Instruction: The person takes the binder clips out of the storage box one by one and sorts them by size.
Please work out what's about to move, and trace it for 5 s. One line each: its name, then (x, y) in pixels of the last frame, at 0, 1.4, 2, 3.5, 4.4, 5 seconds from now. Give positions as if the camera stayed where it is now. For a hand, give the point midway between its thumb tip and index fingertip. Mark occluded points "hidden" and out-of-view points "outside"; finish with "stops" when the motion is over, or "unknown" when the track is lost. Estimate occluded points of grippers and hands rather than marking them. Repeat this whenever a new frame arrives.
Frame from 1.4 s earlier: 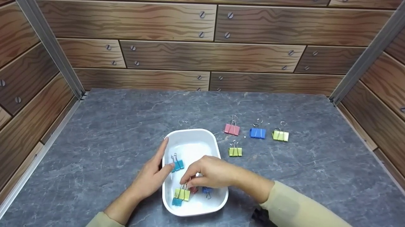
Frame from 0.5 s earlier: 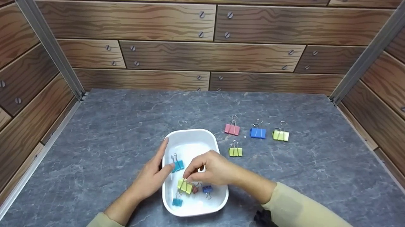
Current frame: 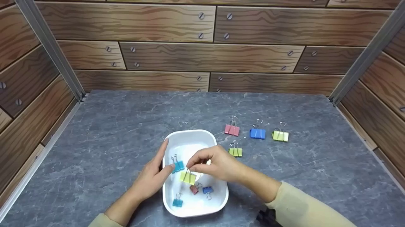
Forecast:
medium yellow binder clip: (188, 178) (254, 144) (260, 151) (261, 154) stops
right hand: (195, 170) (259, 136) (265, 141) (269, 141) (230, 142) (190, 149)

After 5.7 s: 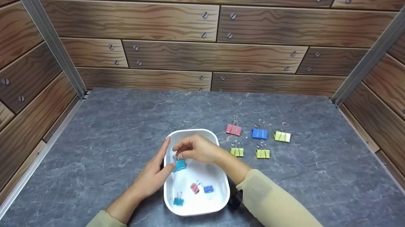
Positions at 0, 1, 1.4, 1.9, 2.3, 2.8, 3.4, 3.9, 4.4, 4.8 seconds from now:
medium teal binder clip: (180, 165) (181, 167) (180, 156) (199, 143) (234, 141) (268, 144) (284, 150) (288, 154) stops
right hand: (183, 156) (184, 160) (186, 148) (206, 134) (239, 132) (273, 134) (289, 141) (290, 144) stops

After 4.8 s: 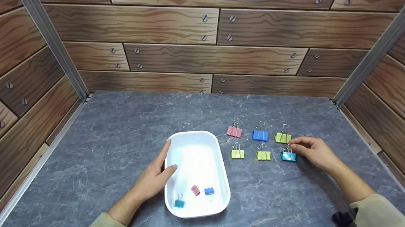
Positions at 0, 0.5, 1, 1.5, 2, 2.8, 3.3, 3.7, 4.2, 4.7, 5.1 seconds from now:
small teal binder clip: (179, 204) (179, 204) (179, 204) (179, 204) (179, 204) (179, 204) (180, 204) (178, 203) (182, 198) (201, 178) (231, 159)
right hand: (293, 147) (296, 142) (272, 141) (215, 168) (192, 187) (188, 195) (188, 199) (188, 200) (190, 195) (205, 171) (235, 154)

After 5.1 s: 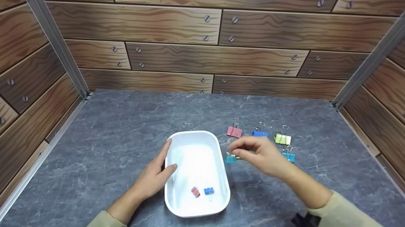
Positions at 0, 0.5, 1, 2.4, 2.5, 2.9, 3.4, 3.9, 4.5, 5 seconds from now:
small teal binder clip: (231, 160) (241, 167) (242, 174) stops
right hand: (236, 154) (244, 162) (244, 168) (236, 164) (231, 166) (211, 175) (204, 183) (204, 186) (203, 192) (204, 192)

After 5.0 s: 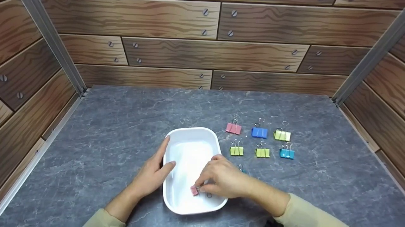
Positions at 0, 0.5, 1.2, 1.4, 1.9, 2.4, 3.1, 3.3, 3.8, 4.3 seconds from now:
small pink binder clip: (194, 190) (194, 192) (196, 190) (196, 188) (197, 178) (237, 156) (263, 166) (266, 170) (268, 173) (268, 172)
right hand: (203, 189) (205, 191) (203, 192) (202, 190) (207, 176) (242, 152) (265, 160) (267, 164) (269, 167) (270, 166)

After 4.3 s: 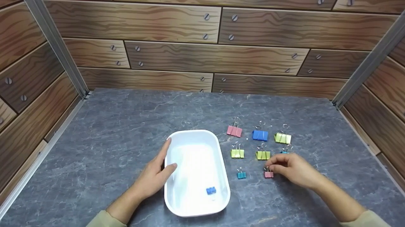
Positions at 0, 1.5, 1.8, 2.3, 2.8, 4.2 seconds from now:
right hand: (271, 169) (221, 182) (216, 189) (216, 194) (216, 195) (214, 191)

